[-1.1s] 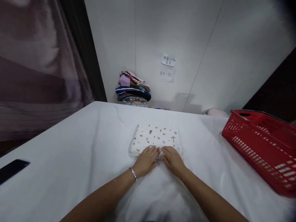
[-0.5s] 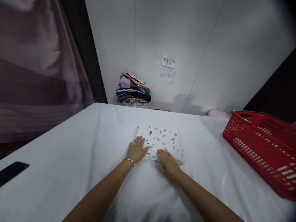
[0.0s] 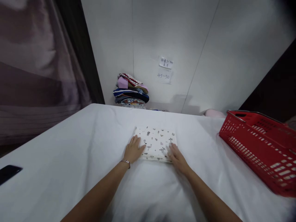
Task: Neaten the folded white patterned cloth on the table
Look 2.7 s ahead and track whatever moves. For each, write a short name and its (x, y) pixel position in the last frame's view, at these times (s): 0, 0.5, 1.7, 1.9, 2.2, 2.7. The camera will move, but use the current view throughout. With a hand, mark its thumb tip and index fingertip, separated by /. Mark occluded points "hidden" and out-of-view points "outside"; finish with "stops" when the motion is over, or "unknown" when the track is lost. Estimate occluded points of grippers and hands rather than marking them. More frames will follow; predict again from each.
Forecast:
folded white patterned cloth: (155, 143) (155, 144) (155, 160) (154, 160) (156, 161) (162, 160)
left hand: (144, 145)/(140, 139) (138, 145)/(131, 142) (136, 146)/(134, 139) (134, 146)/(129, 142) (131, 152)/(126, 146) unknown
right hand: (168, 154)/(169, 146) (173, 149)/(178, 144) (180, 165)/(184, 153) (181, 151)/(180, 144) (166, 147)/(166, 140) (174, 155)/(175, 154)

